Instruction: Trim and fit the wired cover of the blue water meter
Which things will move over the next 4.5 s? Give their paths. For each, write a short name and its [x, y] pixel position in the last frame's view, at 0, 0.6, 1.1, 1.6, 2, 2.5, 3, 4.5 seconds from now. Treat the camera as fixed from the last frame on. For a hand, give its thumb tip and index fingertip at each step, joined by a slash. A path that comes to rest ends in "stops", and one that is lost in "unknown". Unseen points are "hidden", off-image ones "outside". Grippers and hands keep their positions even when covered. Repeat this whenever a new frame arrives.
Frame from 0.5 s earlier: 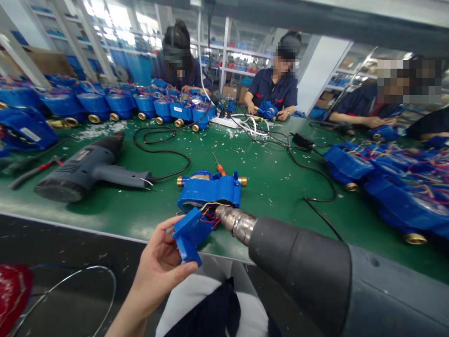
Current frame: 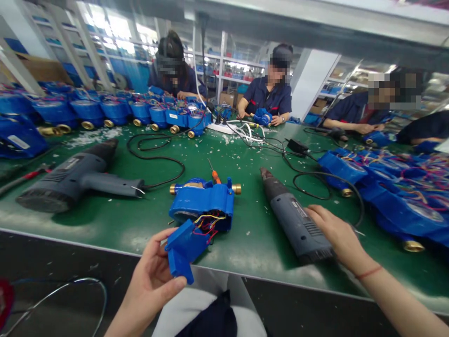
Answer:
blue plastic wired meter cover: [185, 249] [188, 252] [188, 251] [187, 250] [185, 250] [186, 239] [190, 234] [196, 238]
gray heat gun with metal nozzle: [295, 221] [294, 211] stops
blue water meter body with brass fittings: [203, 201] [203, 201] [203, 201] [203, 201] [206, 196] [206, 193] [207, 191] [209, 194]
left hand: [188, 272]/[173, 233] [196, 275]/[176, 236] [199, 275]/[181, 239] [186, 272]/[174, 240] [189, 269]/[174, 238] [182, 262]/[176, 225] [182, 257]/[186, 213] [167, 242]/[185, 221]
right hand: [318, 224]/[303, 214] [219, 239]/[215, 232] [202, 232]/[199, 236] [210, 228]/[206, 230] [211, 217]/[207, 221] [207, 210]/[198, 222] [203, 211]/[199, 223] [223, 222]/[219, 227]

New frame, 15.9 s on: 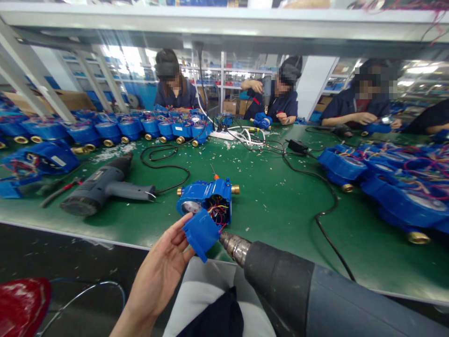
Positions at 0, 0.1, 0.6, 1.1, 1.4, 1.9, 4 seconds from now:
gray heat gun with metal nozzle: hidden hidden hidden [313, 242] [289, 205] stops
left hand: [172, 226]/[191, 216] [173, 227]/[191, 216] [175, 230]/[189, 217] [201, 245]/[190, 217] [190, 236]/[192, 221] [194, 245]/[188, 223] [204, 253]/[188, 230]

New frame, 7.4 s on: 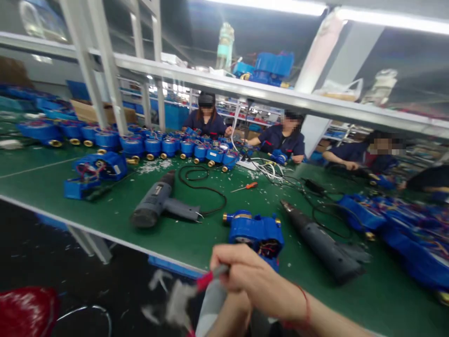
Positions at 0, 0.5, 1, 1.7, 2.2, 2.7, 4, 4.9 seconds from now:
blue plastic wired meter cover: hidden [269, 275] [269, 278] [267, 283] [256, 270] [256, 270] [276, 277] [276, 283]
red and gray wire cutters: [193, 295] hidden hidden [304, 280] [310, 296] [309, 300] [297, 274] [309, 273]

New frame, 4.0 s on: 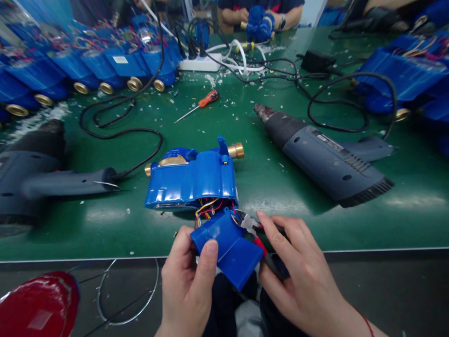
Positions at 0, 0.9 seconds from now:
blue plastic wired meter cover: [226, 247] [220, 264]
red and gray wire cutters: [260, 236] [281, 230]
right hand: [265, 254]/[257, 215] [291, 247]/[276, 212]

